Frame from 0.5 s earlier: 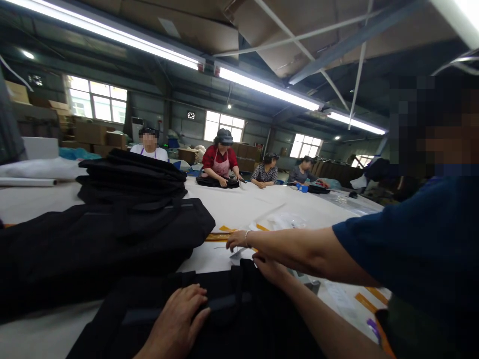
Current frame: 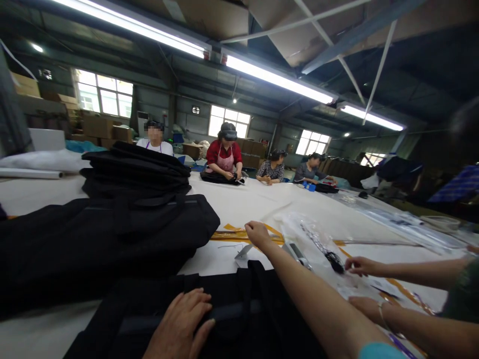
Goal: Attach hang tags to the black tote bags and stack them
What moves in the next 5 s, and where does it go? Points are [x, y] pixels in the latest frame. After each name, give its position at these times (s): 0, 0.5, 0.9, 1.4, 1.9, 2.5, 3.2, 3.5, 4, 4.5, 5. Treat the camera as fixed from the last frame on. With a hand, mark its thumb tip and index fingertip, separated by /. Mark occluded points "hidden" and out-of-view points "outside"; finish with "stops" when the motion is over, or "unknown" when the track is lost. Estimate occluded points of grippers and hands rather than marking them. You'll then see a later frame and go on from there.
black and white hang tag with string: [243, 253] [240, 258] [240, 261] [239, 257] [224, 263] outside hidden hidden hidden hidden hidden
left hand: [211, 322]/[212, 310] [212, 321]/[212, 306] [212, 322]/[211, 306] [211, 321]/[212, 306] [196, 312]/[199, 297] [167, 351]/[175, 334] outside outside unknown
right hand: [242, 227]/[245, 230] [240, 251]/[245, 250] [237, 251]/[240, 252] [240, 235]/[240, 240] [232, 221]/[234, 230] [199, 299]/[207, 314] [240, 338]/[236, 342] outside outside outside unknown

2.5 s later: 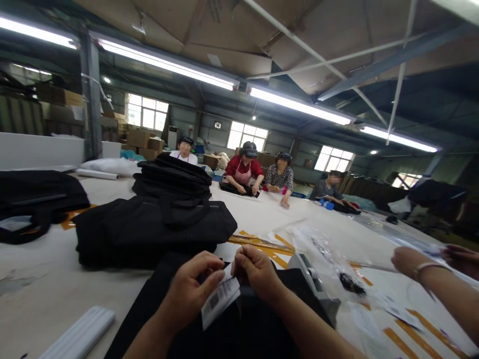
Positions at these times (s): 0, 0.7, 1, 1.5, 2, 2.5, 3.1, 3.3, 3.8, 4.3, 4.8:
black and white hang tag with string: [221, 298] [246, 332] outside outside outside outside outside outside outside outside outside
left hand: [221, 273]/[223, 270] [246, 302]/[244, 303] [264, 330]/[260, 342] outside [268, 314]/[264, 331] [292, 307]/[286, 326] [284, 314]/[265, 315] [288, 337]/[264, 325] [296, 353]/[268, 345] [272, 305]/[256, 304] [297, 327]/[279, 320]
right hand: [236, 254]/[238, 267] [260, 267]/[256, 279] [269, 282]/[264, 291] [277, 340]/[267, 349] [293, 328]/[276, 313] [300, 314]/[274, 305] [290, 310]/[284, 316] [290, 309]/[284, 316] [287, 335]/[268, 322] [285, 315]/[283, 326] [288, 324]/[275, 330]

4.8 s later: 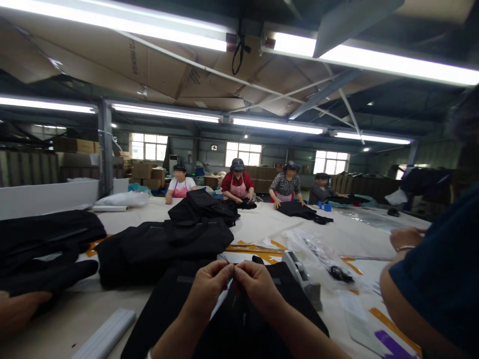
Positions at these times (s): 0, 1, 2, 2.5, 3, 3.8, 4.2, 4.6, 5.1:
black and white hang tag with string: [222, 300] [232, 301] [213, 311] [217, 304] [206, 299] [186, 334] [211, 323] [208, 329] [213, 333]
left hand: [236, 265]/[235, 271] [245, 276]/[241, 283] [245, 281]/[243, 286] [230, 286]/[223, 299] [213, 276]/[212, 286] [212, 273]/[218, 270] [220, 278]/[223, 287] [218, 277]/[218, 291] [220, 279]/[220, 292]
right hand: [233, 266]/[232, 276] [238, 261]/[234, 267] [233, 265]/[235, 279] [221, 269]/[223, 283] [217, 265]/[218, 277] [213, 277]/[215, 284] [219, 274]/[216, 277] [217, 280]/[216, 285] [222, 280]/[222, 293]

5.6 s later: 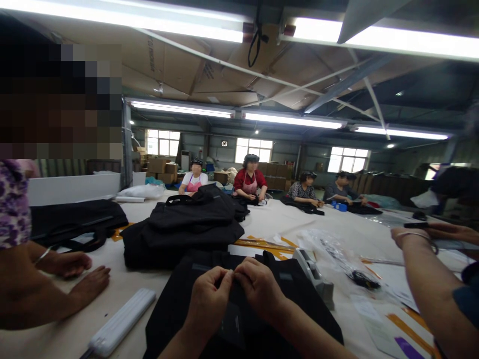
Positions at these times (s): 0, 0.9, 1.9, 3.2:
black and white hang tag with string: [231, 319] [212, 313] [215, 343] [233, 338]
left hand: [234, 271]/[236, 281] [235, 284]/[241, 283] [236, 270]/[234, 278] [227, 273]/[229, 274]
right hand: [237, 274]/[236, 281] [242, 282]/[239, 286] stops

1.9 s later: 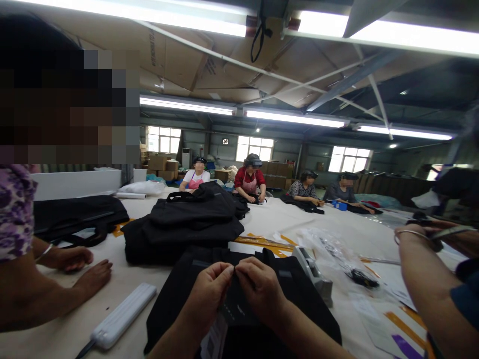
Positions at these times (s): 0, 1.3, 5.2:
black and white hang tag with string: [214, 337] [232, 332] [228, 254]
black tote bag: [241, 309] [241, 309] [235, 262]
left hand: [236, 266]/[234, 274] [227, 269]/[229, 270] [224, 239]/[226, 239]
right hand: [239, 275]/[234, 278] [238, 277]/[235, 279] [222, 241]/[221, 240]

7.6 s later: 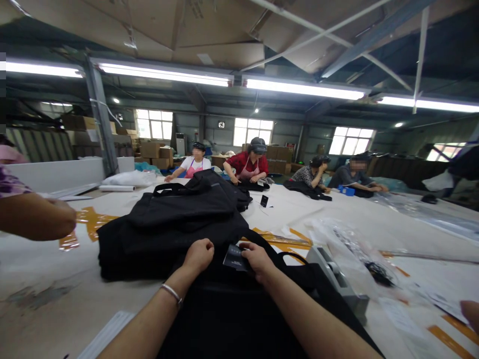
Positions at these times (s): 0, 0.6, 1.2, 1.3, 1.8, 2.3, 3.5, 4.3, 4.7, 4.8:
black and white hang tag with string: [226, 269] [218, 280] [234, 276] [240, 277] [249, 269] [216, 267] [210, 257] stops
left hand: [211, 248]/[214, 251] [212, 251]/[210, 252] [211, 240]/[208, 235] [212, 243]/[212, 238] [208, 256]/[210, 257] [209, 256]/[208, 258] [235, 298]/[230, 273] [209, 260]/[207, 260] [207, 261]/[206, 262] [205, 262]/[204, 263]

